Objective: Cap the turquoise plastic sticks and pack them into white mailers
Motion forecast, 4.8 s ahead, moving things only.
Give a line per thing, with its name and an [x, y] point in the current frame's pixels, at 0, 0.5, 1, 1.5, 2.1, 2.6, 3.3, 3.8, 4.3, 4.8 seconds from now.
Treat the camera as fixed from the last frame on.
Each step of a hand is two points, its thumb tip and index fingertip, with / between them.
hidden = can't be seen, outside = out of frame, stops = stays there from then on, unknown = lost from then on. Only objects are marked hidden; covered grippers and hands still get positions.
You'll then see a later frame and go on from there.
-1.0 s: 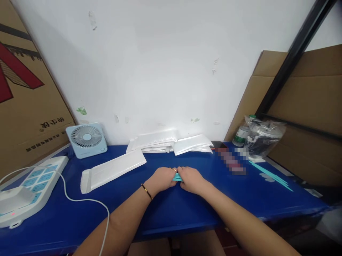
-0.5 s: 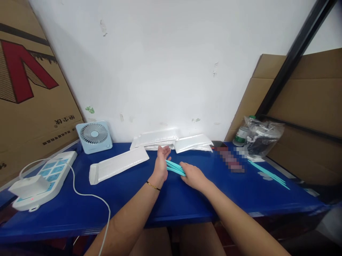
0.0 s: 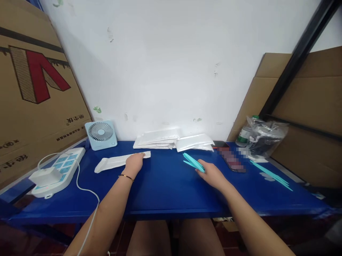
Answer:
bundle of turquoise sticks: [194, 164] [206, 167] [202, 166] [194, 167] hidden hidden hidden hidden hidden hidden
white padded mailer: [121, 161] [163, 183] [166, 172] [161, 174] [158, 173] [172, 149] [180, 182] [180, 181] [180, 180] [180, 175]
left hand: [140, 160]/[146, 157] [151, 173]/[155, 168] [172, 186]/[177, 159] [176, 180]/[178, 157] [177, 177]/[179, 151] [177, 146]/[164, 127] [162, 192]/[177, 182] [174, 201]/[175, 207] [173, 199]/[173, 200] [181, 197]/[185, 195]
right hand: [198, 170]/[200, 170] [210, 173]/[210, 173] [207, 171]/[207, 170] [204, 171]/[200, 169] [188, 164]/[177, 155] [179, 134]/[171, 128] [185, 205]/[187, 206] [194, 199]/[191, 195] [186, 213]/[185, 204] [190, 199]/[186, 194]

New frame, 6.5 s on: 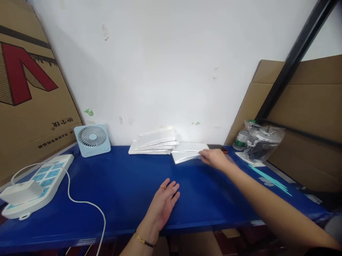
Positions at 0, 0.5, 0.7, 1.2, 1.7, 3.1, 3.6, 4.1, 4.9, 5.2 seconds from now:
white padded mailer: [190, 152] [174, 168] [173, 161] [161, 148] [148, 137] [127, 171] stops
left hand: [175, 185]/[170, 177] [162, 153]/[154, 147] [163, 142]/[154, 137] [156, 121]/[145, 115] [161, 125]/[150, 111] [177, 170]/[175, 167] [177, 170]/[175, 173] [176, 168]/[175, 164] [177, 170]/[175, 165] [178, 168]/[177, 166]
right hand: [201, 157]/[200, 157] [193, 192]/[190, 161] [191, 193]/[188, 163] [183, 182]/[181, 165] [184, 182]/[180, 167] [193, 167]/[193, 166] [192, 170]/[192, 169] [195, 167]/[196, 167] [195, 170]/[196, 168] [196, 178]/[196, 175]

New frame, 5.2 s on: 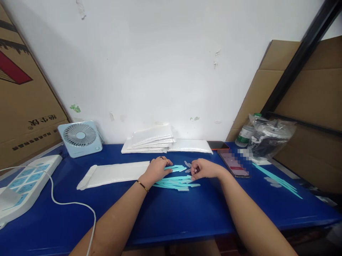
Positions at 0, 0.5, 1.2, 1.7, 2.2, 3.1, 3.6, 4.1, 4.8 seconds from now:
left hand: [173, 169]/[173, 166] [172, 167]/[172, 167] [174, 167]/[173, 171] [176, 172]/[174, 172] [176, 169]/[175, 172] [177, 170]/[176, 165] [171, 171]/[170, 166] [176, 176]/[172, 174] [177, 182]/[174, 182]
right hand: [193, 181]/[194, 177] [192, 167]/[193, 165] [192, 168]/[192, 169] [188, 181]/[188, 179] [189, 170]/[190, 169] [190, 179]/[191, 176] [192, 165]/[193, 164] [182, 175]/[183, 176] [194, 179]/[194, 177]

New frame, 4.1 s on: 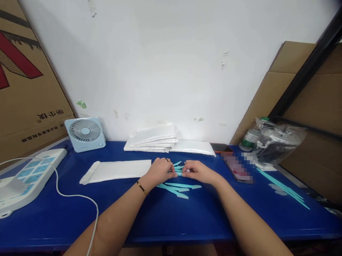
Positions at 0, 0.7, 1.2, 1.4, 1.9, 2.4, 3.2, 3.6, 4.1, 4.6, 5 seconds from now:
turquoise plastic stick: [172, 190] [172, 190] [172, 190] [172, 190] [172, 190] [175, 192] [175, 163] [173, 160] [177, 172] [178, 185] [178, 185]
turquoise plastic stick: [173, 188] [173, 188] [173, 188] [176, 186] [177, 169] hidden hidden hidden hidden hidden hidden
turquoise plastic stick: [183, 186] [183, 182] [177, 170] hidden hidden hidden hidden hidden hidden hidden hidden
left hand: [177, 176]/[173, 174] [178, 182]/[174, 182] [173, 176]/[170, 173] [174, 188]/[172, 185] [173, 172]/[170, 172] [173, 193]/[171, 191] [172, 164]/[171, 164] [171, 163]/[170, 162] [177, 176]/[176, 173] [171, 177]/[171, 176] [173, 174]/[172, 176]
right hand: [183, 176]/[184, 177] [195, 180]/[196, 178] [195, 165]/[194, 165] [194, 167]/[194, 168] [191, 167]/[191, 169] [196, 175]/[195, 174] [193, 160]/[192, 157] [191, 160]/[190, 157] [190, 169]/[188, 165] [201, 173]/[198, 173] [192, 174]/[190, 175]

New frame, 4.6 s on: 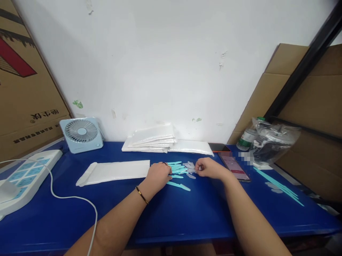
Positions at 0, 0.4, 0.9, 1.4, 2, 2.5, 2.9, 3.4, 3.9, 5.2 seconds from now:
left hand: [170, 178]/[169, 177] [171, 175]/[170, 177] [173, 175]/[171, 177] [170, 173]/[170, 169] [169, 169]/[169, 172] [170, 168]/[169, 171] [176, 175]/[174, 177] [170, 173]/[168, 176] [170, 172]/[169, 177] [168, 171]/[167, 172]
right hand: [199, 173]/[197, 173] [190, 174]/[188, 175] [188, 175]/[186, 176] [193, 177]/[193, 176] [190, 170]/[190, 171] [190, 170]/[190, 171] [188, 179]/[188, 179] [195, 171]/[191, 171] [189, 177]/[188, 178] [192, 172]/[188, 173]

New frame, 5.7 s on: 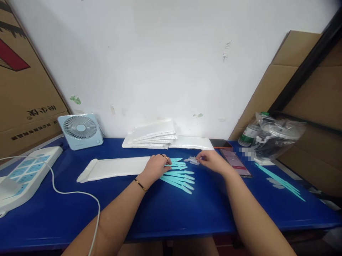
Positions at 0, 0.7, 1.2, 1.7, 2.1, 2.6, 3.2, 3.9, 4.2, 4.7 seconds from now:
left hand: [172, 169]/[171, 167] [171, 169]/[171, 171] [170, 166]/[172, 164] [174, 170]/[172, 170] [177, 173]/[178, 168] [174, 170]/[174, 165] [178, 176]/[177, 170] [178, 175]/[175, 167] [178, 176]/[175, 168] [181, 180]/[179, 171]
right hand: [198, 162]/[195, 162] [188, 170]/[187, 170] [190, 162]/[189, 163] [193, 166]/[192, 166] [187, 168]/[187, 169] [198, 169]/[197, 168] [189, 167]/[188, 168] [198, 165]/[195, 167] [194, 165]/[193, 165] [188, 166]/[187, 166]

